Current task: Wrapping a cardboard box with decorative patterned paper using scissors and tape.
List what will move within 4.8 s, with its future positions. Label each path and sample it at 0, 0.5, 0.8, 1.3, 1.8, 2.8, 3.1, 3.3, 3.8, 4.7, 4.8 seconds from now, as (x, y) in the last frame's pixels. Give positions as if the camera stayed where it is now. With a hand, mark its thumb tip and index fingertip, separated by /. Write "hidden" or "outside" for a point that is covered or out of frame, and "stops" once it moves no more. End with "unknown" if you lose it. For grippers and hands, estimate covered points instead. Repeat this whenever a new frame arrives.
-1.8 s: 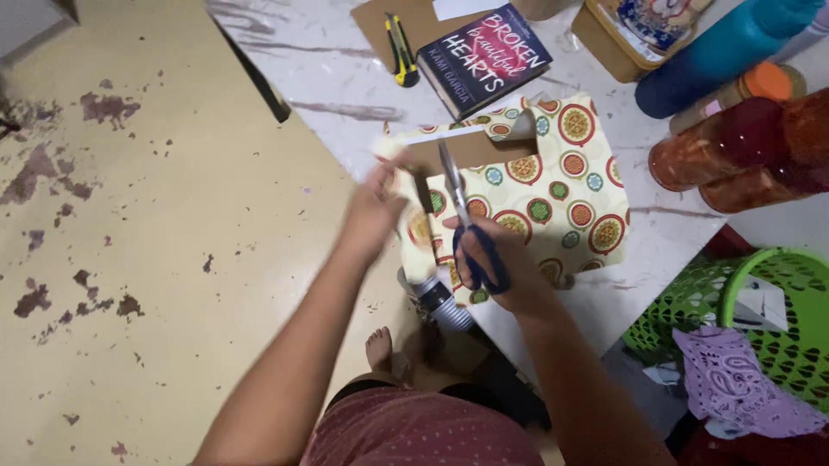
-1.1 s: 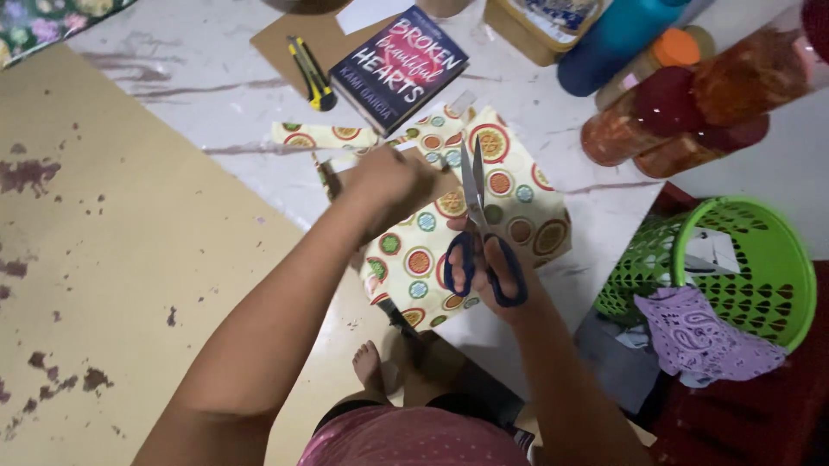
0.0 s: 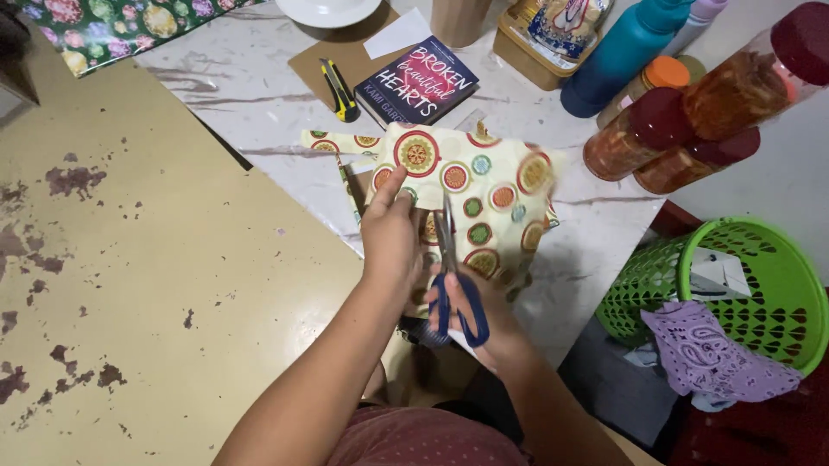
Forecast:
blue-handled scissors: (451, 274) (442, 257) (440, 226) (438, 190) (457, 162) (559, 286) (542, 260) (549, 281) stops
large sheet of patterned wrapping paper: (469, 201) (468, 193) (465, 184) (464, 177) (498, 209) (497, 212) (544, 340) (480, 331) stops
small offcut of patterned paper: hidden hidden hidden hidden (366, 50) (422, 108) stops
left hand: (407, 195)/(406, 169) (404, 203)/(390, 178) (407, 200)/(390, 174) (409, 187)/(396, 161) (355, 89)/(362, 66) (484, 235)/(481, 221) (518, 397)/(522, 388) (460, 384)/(481, 365) (463, 383)/(473, 352) (410, 362)/(443, 344) (416, 352)/(444, 340)
right hand: (452, 276)/(432, 276) (434, 264)/(423, 256) (434, 233)/(421, 230) (426, 194)/(426, 210) (468, 154)/(436, 162) (553, 298)/(573, 286) (550, 302)/(569, 291) (547, 305)/(562, 292) (548, 366)/(551, 349) (475, 411)/(495, 360) (487, 415)/(495, 372)

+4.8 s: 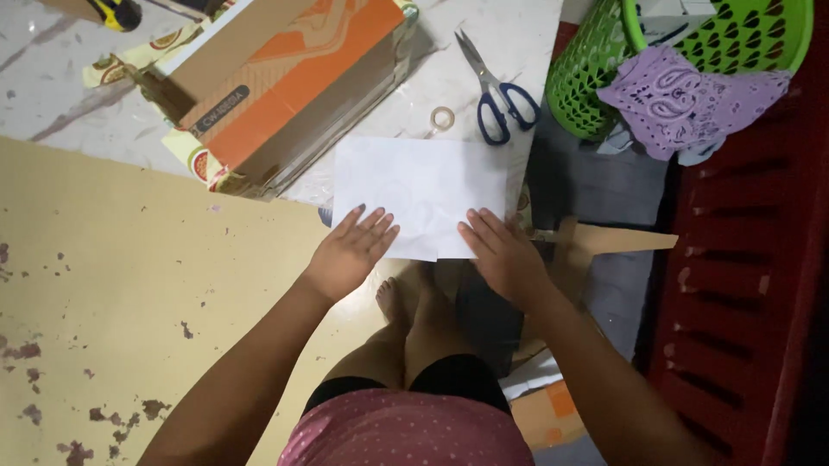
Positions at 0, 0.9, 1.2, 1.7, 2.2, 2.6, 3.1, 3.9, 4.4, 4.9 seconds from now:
large sheet of patterned wrapping paper: (420, 198) (286, 108) (258, 81) (417, 195) (429, 196) (425, 196) (418, 194) (415, 193) stops
left hand: (371, 251)/(393, 224) (163, 128)/(126, 87) (134, 126)/(88, 100) (299, 223)/(302, 218) (331, 248)/(351, 230) (343, 242)/(351, 234) (358, 231)/(352, 239) (360, 227)/(347, 235) (358, 218)/(345, 228) (358, 222)/(337, 208)
right hand: (470, 271)/(460, 228) (395, 2)/outside outside (520, 191)/(523, 170) (504, 240)/(494, 232) (505, 246)/(497, 231) (489, 221)/(497, 222) (460, 255)/(469, 222) (457, 253)/(466, 221) (453, 253)/(456, 222)

